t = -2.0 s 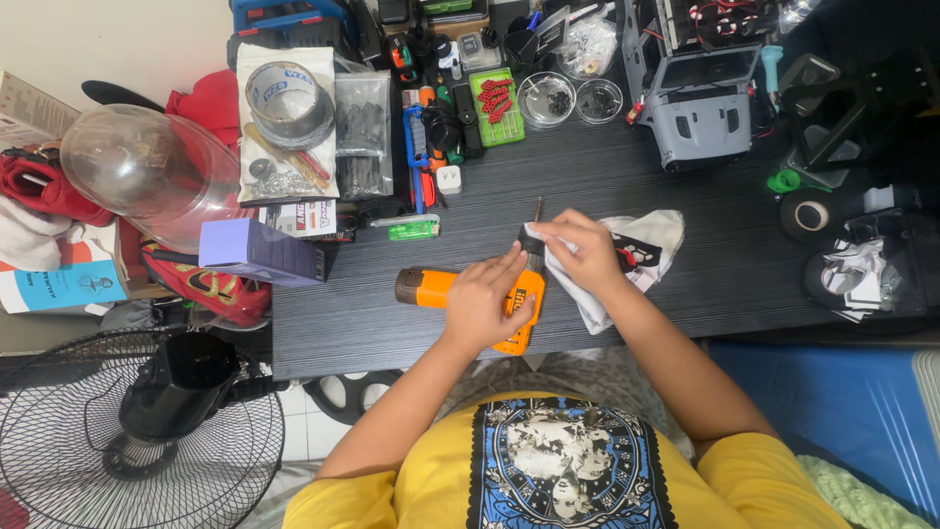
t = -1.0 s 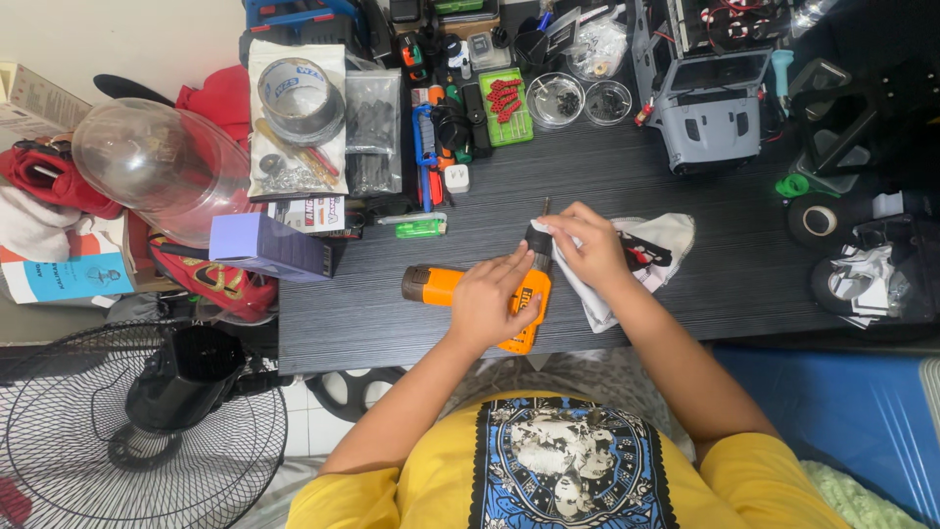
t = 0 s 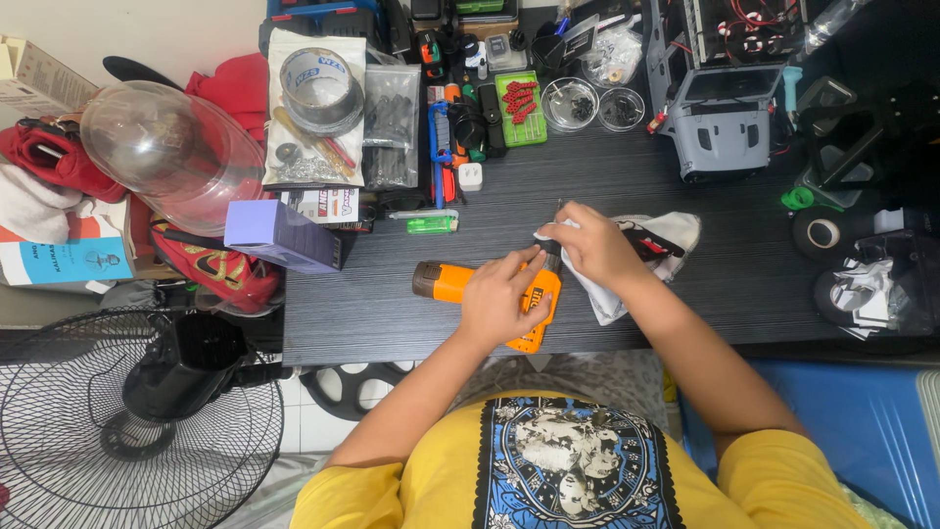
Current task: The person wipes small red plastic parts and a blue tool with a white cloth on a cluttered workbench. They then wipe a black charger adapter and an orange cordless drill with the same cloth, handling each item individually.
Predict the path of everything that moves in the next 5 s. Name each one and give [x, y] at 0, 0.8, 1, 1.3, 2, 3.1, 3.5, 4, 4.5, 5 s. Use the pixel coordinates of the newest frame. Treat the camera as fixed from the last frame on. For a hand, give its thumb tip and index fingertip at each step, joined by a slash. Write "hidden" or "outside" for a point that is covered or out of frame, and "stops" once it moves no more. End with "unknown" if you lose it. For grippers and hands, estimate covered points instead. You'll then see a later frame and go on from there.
white cloth with black and red print: [639, 256] [635, 250] [634, 246] [623, 239] [627, 238] [620, 233] [622, 234] [623, 233] [620, 234] [625, 242]
right hand: [564, 241]/[542, 233] [563, 236]/[541, 229] [562, 227]/[543, 223] [551, 242]/[539, 234] [549, 232]/[542, 225] [541, 239]/[536, 234] [555, 230]/[549, 218] [552, 236]/[546, 227] [551, 243]/[544, 235] [560, 249]/[545, 235]

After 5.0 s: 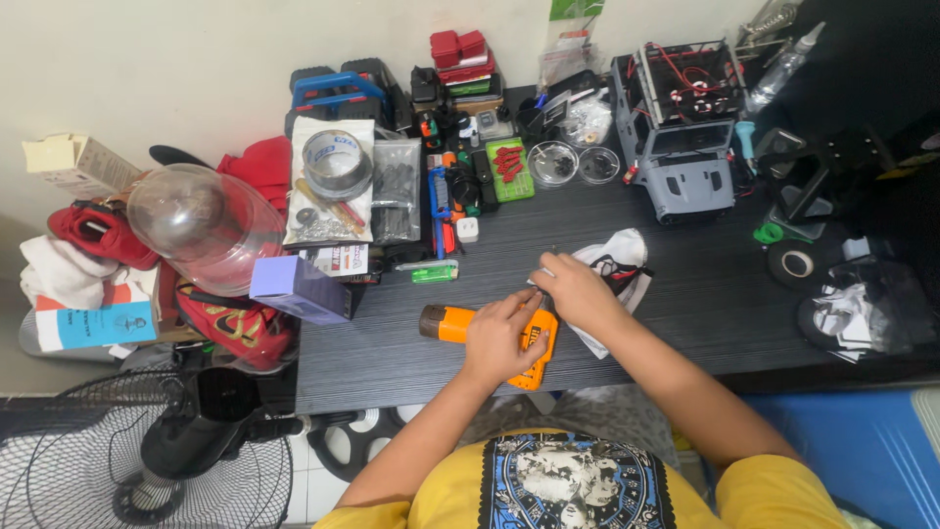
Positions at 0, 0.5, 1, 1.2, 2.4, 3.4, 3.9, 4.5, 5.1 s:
white cloth with black and red print: [608, 282] [612, 282] [615, 285] [612, 288] [615, 297] [615, 300] [615, 310] [612, 300] [612, 287]
right hand: [550, 291]/[535, 279] [559, 278]/[540, 267] [557, 279]/[547, 262] [556, 288]/[548, 271] [560, 282]/[559, 277] [559, 275]/[558, 271] [557, 291]/[558, 287] [552, 288]/[541, 274] [548, 279]/[538, 272]

